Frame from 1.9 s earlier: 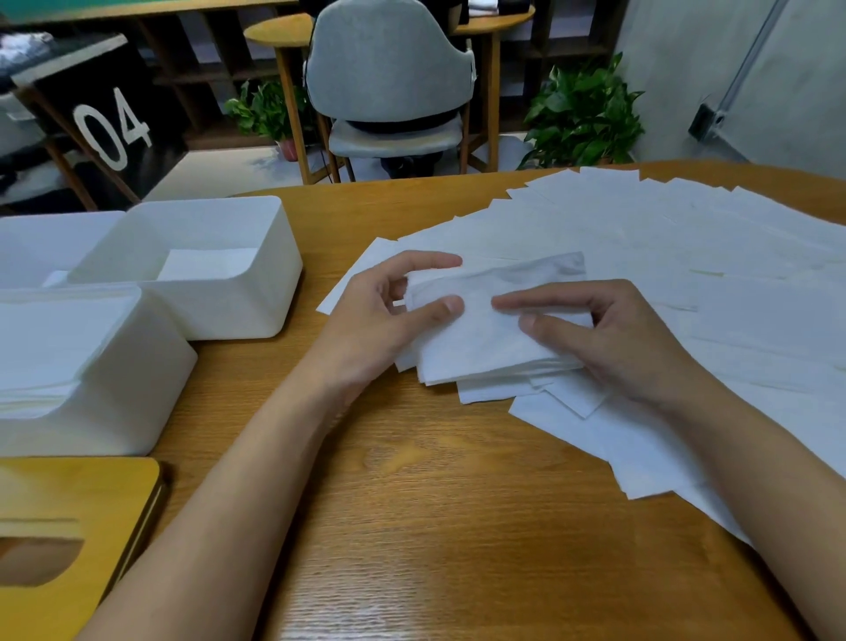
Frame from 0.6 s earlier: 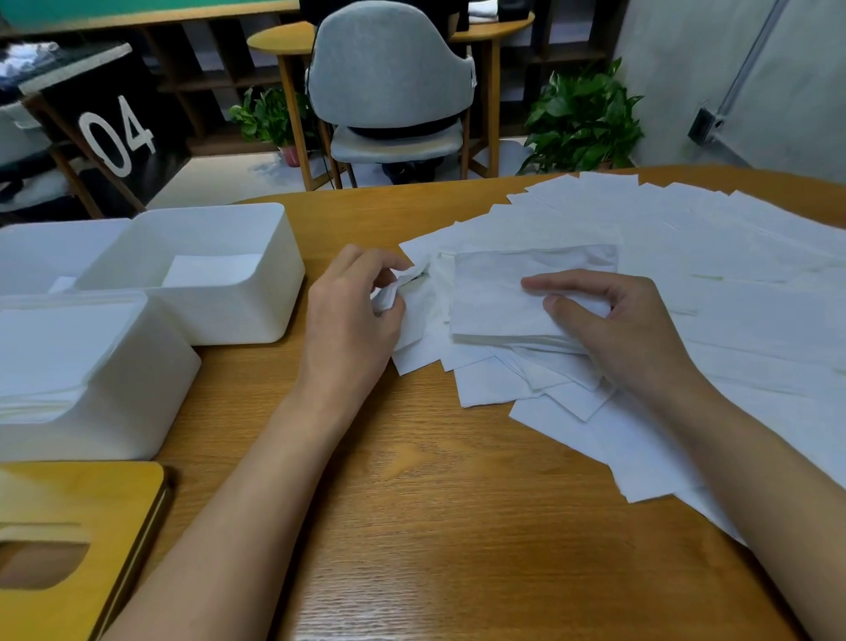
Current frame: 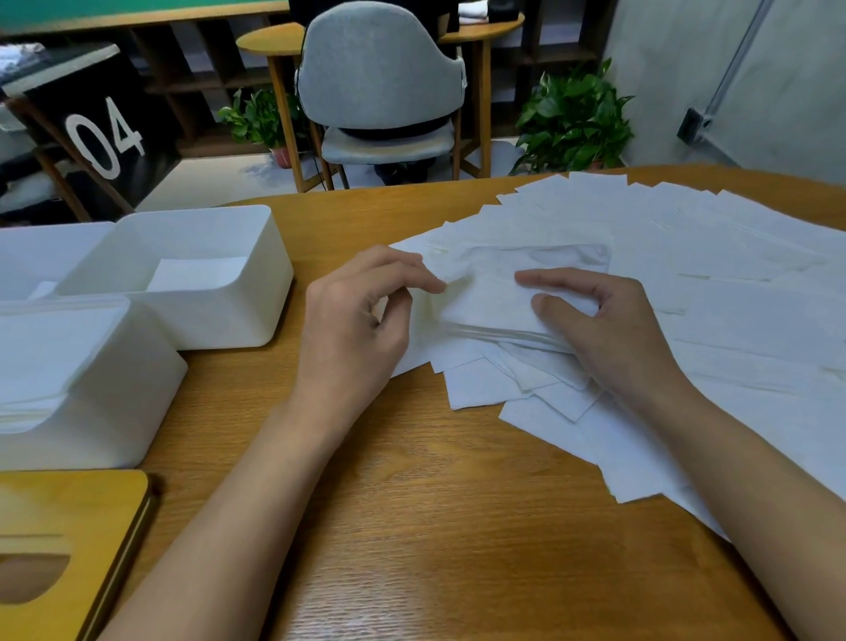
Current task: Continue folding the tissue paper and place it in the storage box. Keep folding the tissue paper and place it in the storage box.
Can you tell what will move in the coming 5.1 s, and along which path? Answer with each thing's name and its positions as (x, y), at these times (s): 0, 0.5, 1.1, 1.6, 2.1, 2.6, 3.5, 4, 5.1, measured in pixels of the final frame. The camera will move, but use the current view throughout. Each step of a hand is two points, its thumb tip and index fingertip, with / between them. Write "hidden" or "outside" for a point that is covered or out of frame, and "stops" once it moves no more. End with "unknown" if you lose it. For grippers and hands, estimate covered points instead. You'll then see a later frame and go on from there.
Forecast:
stack of white tissues: (524, 293) (543, 286) (484, 318) (480, 321) (505, 300) (496, 322) (176, 389) (30, 279) (186, 270)
white tissue sheet: (436, 293) (461, 316) (474, 324) hidden hidden hidden hidden hidden hidden
left hand: (387, 286)/(428, 283) (413, 289)/(448, 286) (459, 301)/(447, 265) (460, 302)/(446, 272) (485, 323)/(456, 256) (469, 306)/(454, 258) (144, 391)/(114, 261) (13, 297)/(11, 247) (147, 233)/(154, 199)
right hand: (538, 298)/(520, 274) (497, 320)/(504, 271) (505, 311)/(501, 303) (503, 308)/(521, 218) (528, 309)/(566, 199) (507, 307)/(549, 202) (270, 371)/(233, 334) (131, 277)/(121, 227) (188, 256)/(206, 186)

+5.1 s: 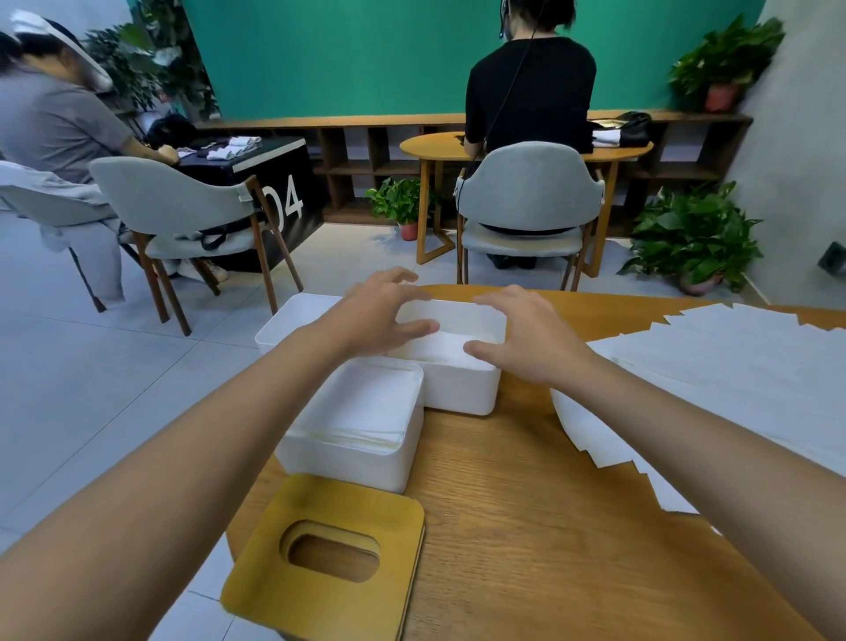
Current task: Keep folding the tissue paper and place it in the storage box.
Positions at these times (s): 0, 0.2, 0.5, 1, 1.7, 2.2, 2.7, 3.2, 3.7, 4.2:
stack of white tissues: hidden hidden hidden (609, 413) (622, 399) (673, 435) (718, 410) (721, 412) (725, 398) (682, 439)
left hand: (438, 323)/(433, 296) (488, 319)/(482, 286) (609, 380)/(604, 336) (588, 378)/(572, 357) (599, 384)/(600, 379) (640, 414)/(632, 391) (676, 475)/(666, 452) (646, 443)/(657, 439) (619, 393)/(629, 412) (669, 415)/(649, 398)
right hand: (464, 343)/(474, 293) (510, 360)/(520, 295) (638, 423)/(634, 364) (712, 473)/(702, 424) (697, 424)/(705, 387) (702, 441)/(700, 417) (755, 424)/(734, 392) (751, 423)/(733, 394) (748, 411)/(723, 389) (714, 431)/(711, 417)

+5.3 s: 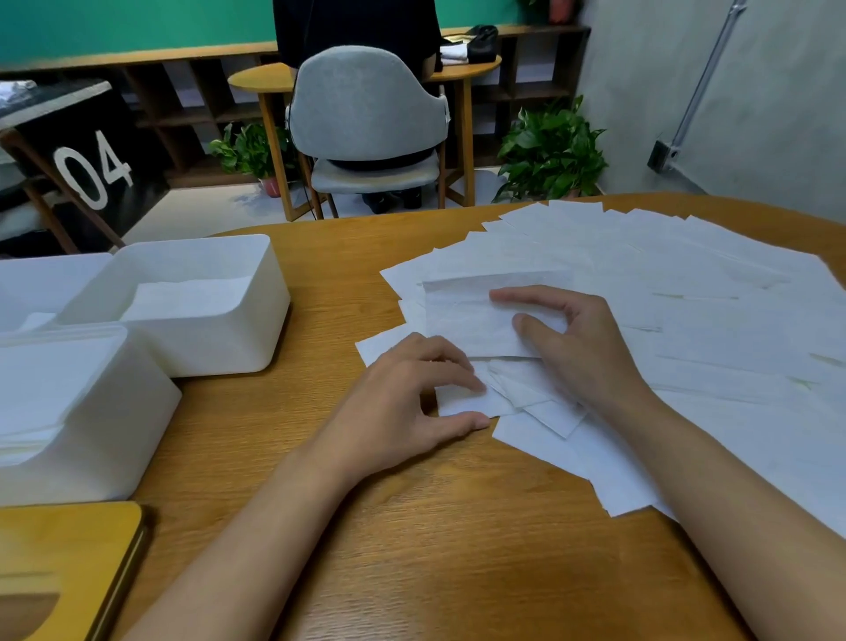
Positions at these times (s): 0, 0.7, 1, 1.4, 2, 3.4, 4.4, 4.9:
stack of white tissues: (492, 315) (473, 311) (461, 339) (472, 339) (470, 332) (452, 348) (573, 322) (605, 298)
left hand: (487, 416)/(483, 389) (389, 320)/(391, 337) (421, 321)/(425, 322) (433, 327)/(417, 299) (433, 334)/(407, 280) (425, 324)/(420, 299) (533, 352)/(514, 291) (575, 381)/(567, 363)
right hand: (519, 318)/(493, 293) (510, 302)/(468, 309) (484, 328)/(478, 320) (487, 325)/(491, 263) (497, 332)/(475, 311) (473, 335)/(478, 266) (604, 322)/(583, 298) (630, 307)/(610, 281)

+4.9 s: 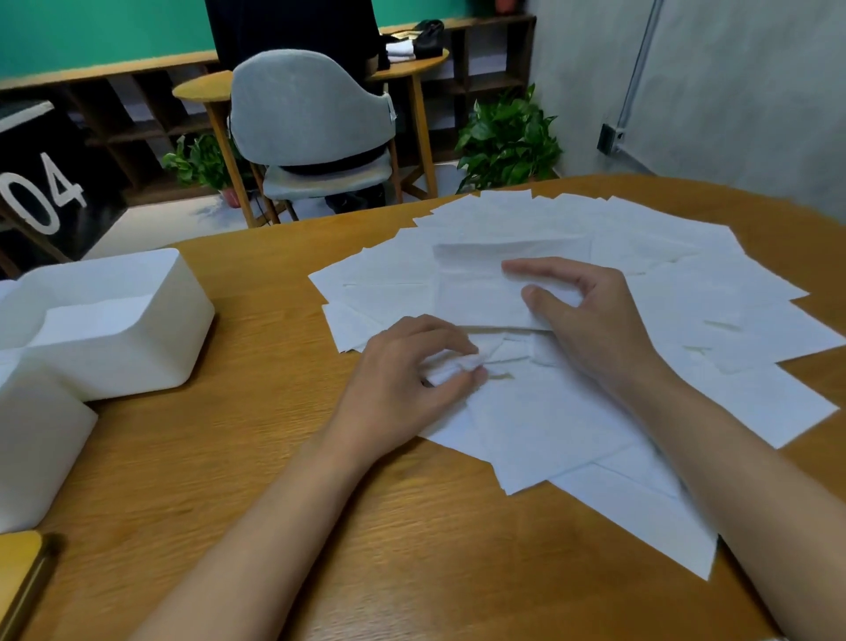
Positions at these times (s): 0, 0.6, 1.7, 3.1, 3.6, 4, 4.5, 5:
stack of white tissues: (506, 284) (493, 278) (447, 324) (485, 295) (471, 303) (454, 329) (454, 326) (487, 295)
left hand: (480, 368)/(474, 351) (426, 317)/(436, 338) (434, 323)/(421, 305) (448, 355)/(449, 348) (421, 321)/(419, 316) (422, 316)/(408, 289) (416, 314)/(395, 276) (484, 419)/(477, 384)
right hand: (531, 291)/(508, 267) (505, 292)/(495, 263) (462, 331)/(464, 271) (510, 300)/(487, 283) (480, 315)/(475, 302) (465, 326)/(477, 236) (482, 328)/(462, 317) (519, 302)/(493, 282)

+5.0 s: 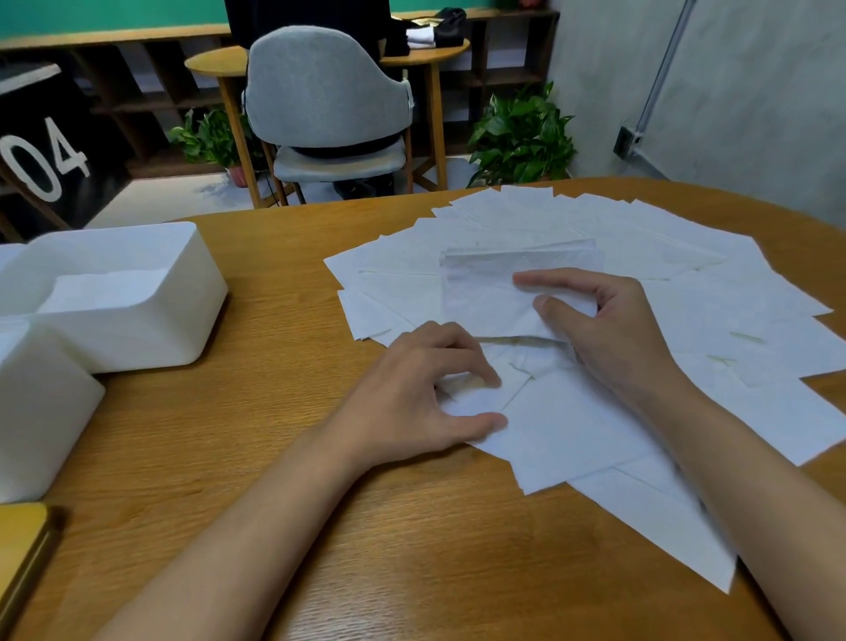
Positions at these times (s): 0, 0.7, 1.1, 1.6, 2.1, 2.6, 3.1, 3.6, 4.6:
stack of white tissues: (513, 291) (504, 291) (529, 287) (488, 336) (487, 321) (507, 298) (512, 296) (500, 294) (490, 311)
white tissue sheet: (571, 430) (571, 430) (571, 430) (571, 430) (571, 430) (571, 430) (531, 412) (493, 379) (487, 314)
left hand: (504, 416)/(498, 380) (449, 307)/(446, 312) (459, 316)/(440, 276) (464, 343)/(459, 302) (446, 316)/(426, 272) (524, 406)/(507, 378) (473, 379)/(476, 372) (467, 356)/(477, 351) (441, 302)/(415, 260)
right hand: (544, 300)/(520, 277) (489, 352)/(491, 313) (542, 283)/(538, 280) (501, 324)/(503, 249) (512, 315)/(499, 266) (537, 303)/(512, 283) (538, 301)/(517, 277) (530, 285)/(506, 284) (521, 305)/(541, 218)

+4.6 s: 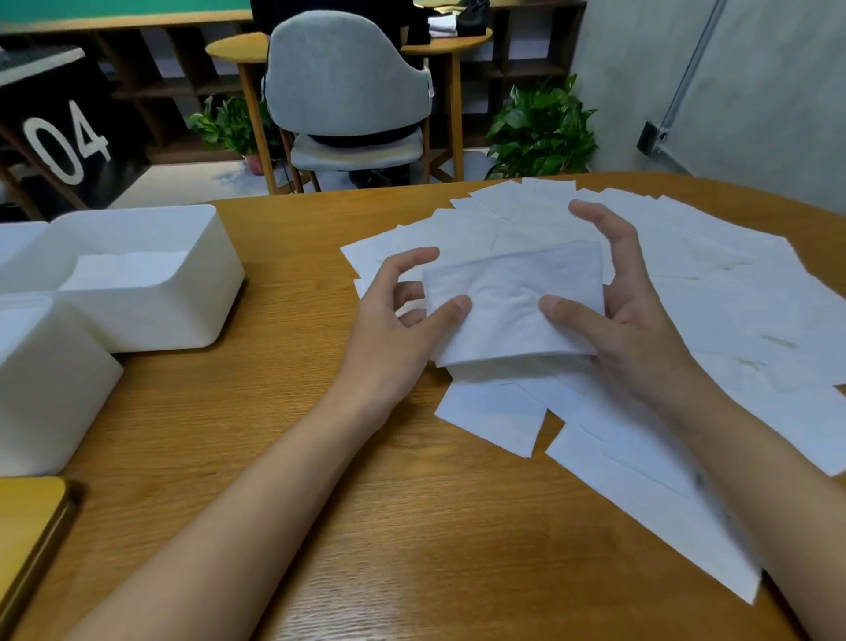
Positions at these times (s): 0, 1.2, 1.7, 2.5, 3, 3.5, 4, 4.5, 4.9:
stack of white tissues: (513, 304) (521, 294) (505, 311) (511, 309) (506, 315) (532, 293) (525, 298) (519, 306) (512, 314)
white tissue sheet: (657, 509) (657, 509) (657, 509) (657, 509) (657, 509) (657, 509) (631, 461) (515, 328) (512, 327)
left hand: (462, 294)/(437, 250) (478, 329)/(475, 331) (456, 292)/(452, 286) (484, 297)/(447, 247) (473, 302)/(456, 250) (562, 437)/(569, 404) (536, 388)/(536, 392) (449, 298)/(452, 305) (460, 298)/(443, 276)
right hand: (545, 299)/(570, 210) (545, 296)/(523, 283) (538, 295)/(527, 289) (537, 304)/(562, 210) (532, 314)/(507, 290) (562, 298)/(542, 266) (551, 299)/(531, 276) (549, 300)/(540, 294) (537, 304)/(547, 217)

